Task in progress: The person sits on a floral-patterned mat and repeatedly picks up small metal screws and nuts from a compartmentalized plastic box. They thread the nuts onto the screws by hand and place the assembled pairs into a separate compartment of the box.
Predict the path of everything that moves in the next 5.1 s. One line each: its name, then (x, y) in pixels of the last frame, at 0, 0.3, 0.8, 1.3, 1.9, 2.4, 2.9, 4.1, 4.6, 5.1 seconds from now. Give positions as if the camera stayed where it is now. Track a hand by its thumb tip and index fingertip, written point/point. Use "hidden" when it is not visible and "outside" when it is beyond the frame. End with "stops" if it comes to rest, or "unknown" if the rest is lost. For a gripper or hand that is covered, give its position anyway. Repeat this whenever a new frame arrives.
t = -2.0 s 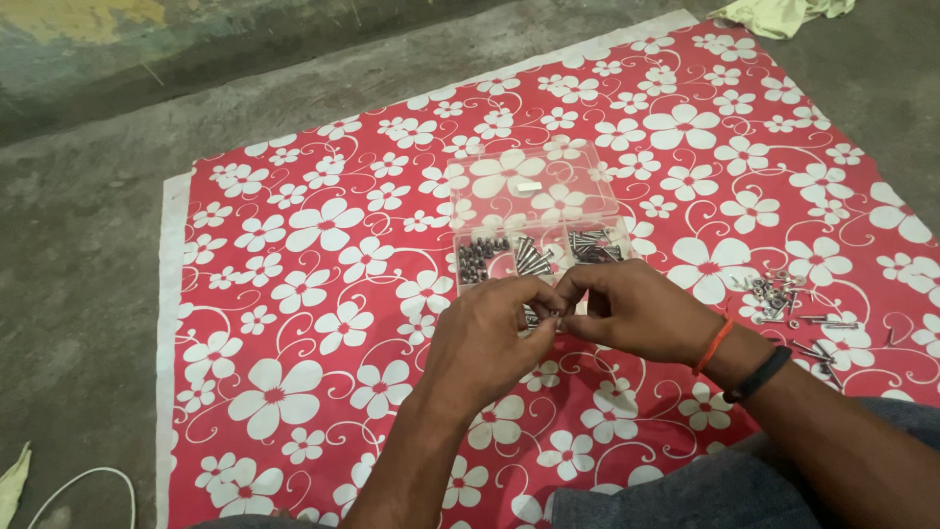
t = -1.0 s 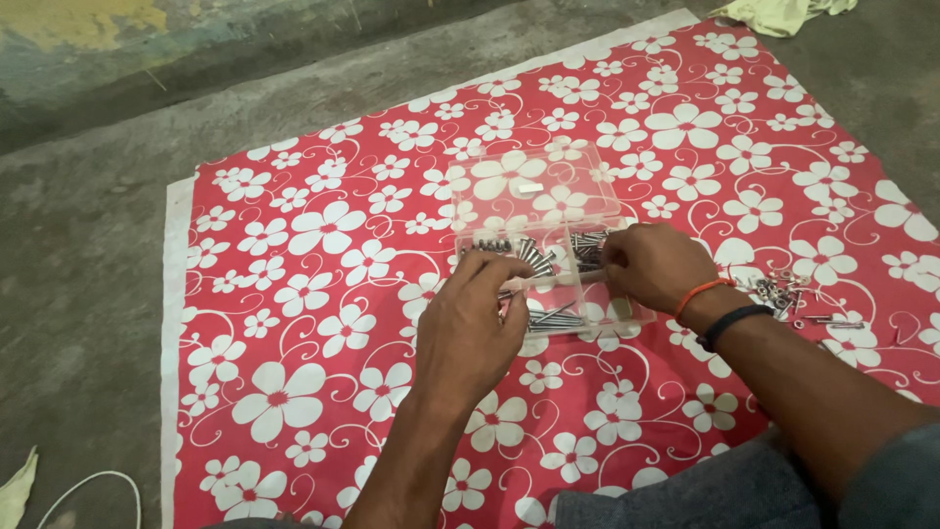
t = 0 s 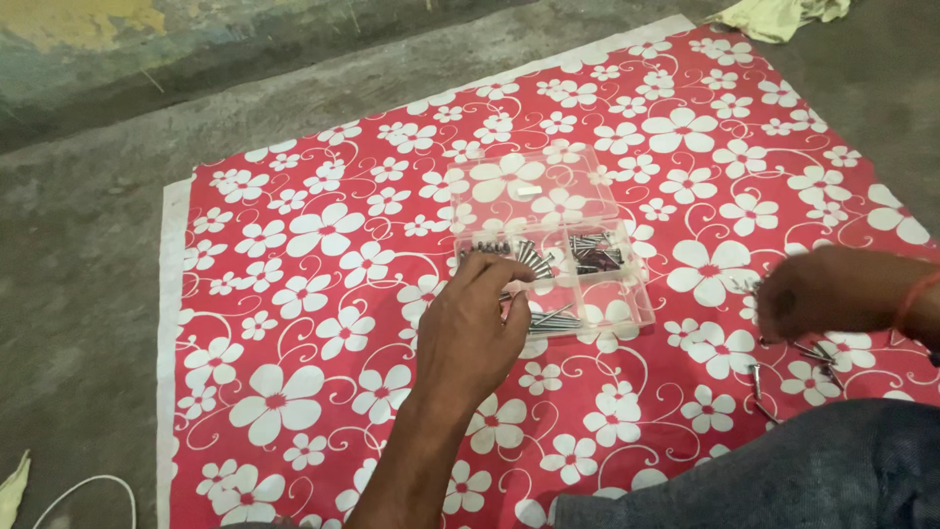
small dark screw: hidden hidden (730, 306) (567, 309) (562, 314) (564, 317) (564, 321) (557, 326) (551, 336) (564, 338)
left hand: (521, 300)/(527, 279) (521, 299)/(529, 280) (536, 305)/(544, 283) (569, 321)/(559, 304) (561, 322)/(551, 310) (560, 324)/(551, 312) (575, 335)/(550, 319) (549, 332)/(546, 316) (548, 341)/(543, 327) (561, 347)/(548, 333)
right hand: (778, 335)/(778, 334) (780, 349)/(775, 339) (739, 318)/(744, 303) (576, 316)/(579, 308) (564, 325)/(561, 317) (564, 325)/(562, 318) (568, 331)/(563, 320) (571, 332)/(569, 319) (563, 345)/(556, 328) (566, 346)/(563, 321)

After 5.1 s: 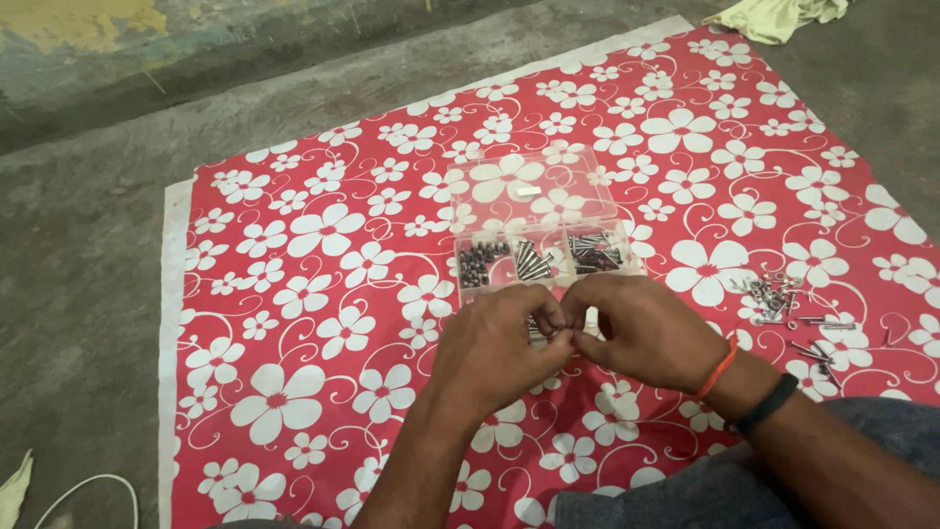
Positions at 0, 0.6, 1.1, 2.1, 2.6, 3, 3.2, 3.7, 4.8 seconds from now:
small dark screw: (567, 332) (565, 309) (603, 258) hidden hidden hidden hidden hidden hidden
left hand: (565, 340)/(551, 327) (565, 314)/(548, 310) (536, 273)/(527, 282) (537, 276)/(530, 283) (539, 277)/(530, 284) (540, 281)/(535, 283) (537, 282)/(531, 283) (531, 285)/(526, 286) (562, 305)/(555, 292)
right hand: (570, 340)/(567, 316) (568, 323)/(568, 316) (613, 260)/(614, 249) (816, 333)/(824, 336) (823, 358)/(827, 352) (817, 374)/(824, 374) (802, 339)/(801, 330) (789, 334)/(790, 325) (575, 311)/(567, 303)

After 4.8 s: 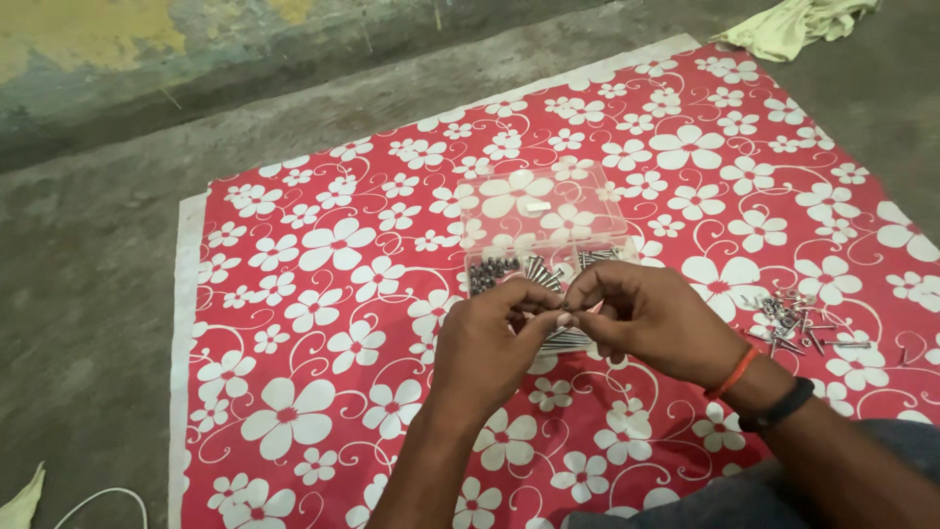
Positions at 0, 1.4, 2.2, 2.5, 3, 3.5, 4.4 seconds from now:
small dark screw: (567, 310) (569, 335) (561, 336) (556, 337) (568, 332) (604, 272) (603, 272)
left hand: (567, 314)/(559, 301) (565, 343)/(551, 329) (557, 345)/(545, 332) (556, 347)/(548, 332) (565, 339)/(559, 316) (527, 301)/(525, 286) (527, 305)/(533, 290)
right hand: (579, 321)/(571, 312) (575, 344)/(567, 330) (570, 337)/(561, 327) (566, 340)/(557, 331) (573, 339)/(564, 329) (616, 276)/(608, 265) (622, 285)/(610, 274)

